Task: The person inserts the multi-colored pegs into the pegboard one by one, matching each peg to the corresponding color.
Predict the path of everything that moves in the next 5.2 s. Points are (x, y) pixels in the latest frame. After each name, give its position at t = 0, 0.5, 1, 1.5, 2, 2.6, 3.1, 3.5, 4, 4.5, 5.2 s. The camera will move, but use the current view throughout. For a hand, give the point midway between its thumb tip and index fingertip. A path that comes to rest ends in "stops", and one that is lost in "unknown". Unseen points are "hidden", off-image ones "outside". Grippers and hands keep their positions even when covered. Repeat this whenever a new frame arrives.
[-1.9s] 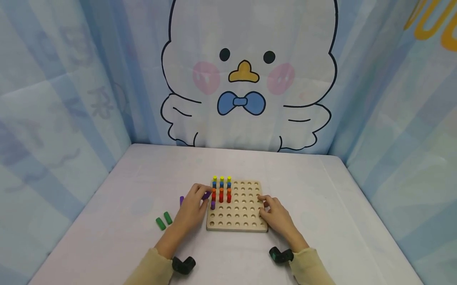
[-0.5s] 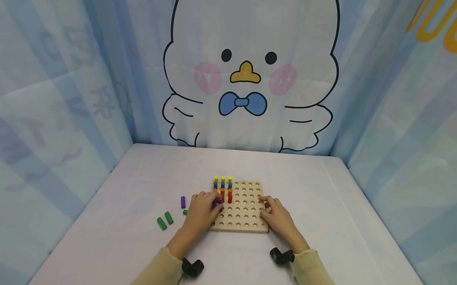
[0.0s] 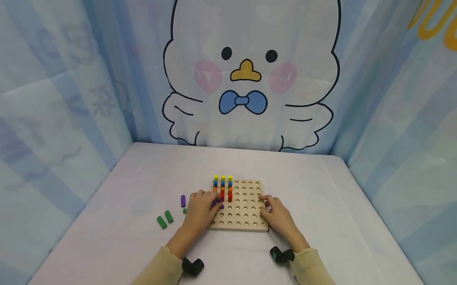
purple peg: (183, 200) (183, 200) (184, 200) (186, 199) (196, 194) (225, 197) (230, 205) stops
green peg: (185, 211) (185, 211) (185, 211) (185, 211) (185, 211) (185, 211) (185, 211) (185, 211) (185, 211) (192, 211) (199, 211)
left hand: (224, 202) (214, 196) (187, 193) (189, 198) (202, 194) (224, 194) (230, 200) (232, 202) (224, 200) (201, 206) (205, 211)

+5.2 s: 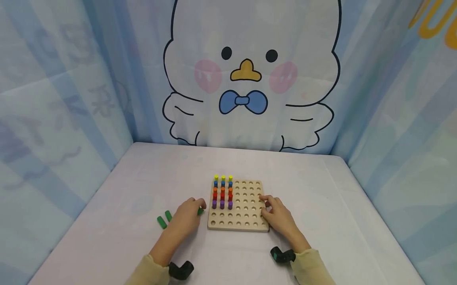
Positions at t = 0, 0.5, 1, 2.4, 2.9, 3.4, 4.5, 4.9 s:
green peg: (200, 211) (211, 205) (212, 206) (213, 211) stops
green peg: (169, 215) (169, 215) (169, 215) (169, 215) (171, 214) (182, 211) (221, 211) (222, 214)
green peg: (162, 222) (162, 222) (162, 222) hidden (172, 229) (188, 218) (183, 215) (183, 215)
left hand: (205, 211) (215, 205) (217, 207) (180, 208) (175, 213) (190, 211) (224, 204) (227, 208)

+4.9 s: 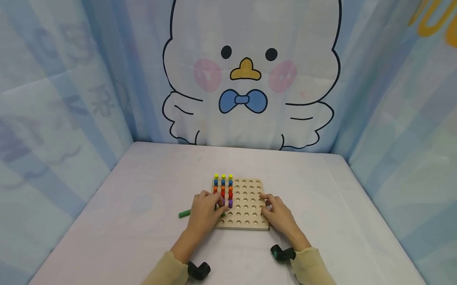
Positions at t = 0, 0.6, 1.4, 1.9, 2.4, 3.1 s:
green peg: (184, 214) (184, 214) (189, 212) (190, 211) (199, 201) (230, 210)
left hand: (227, 207) (226, 207) (193, 207) (194, 213) (205, 200) (229, 205)

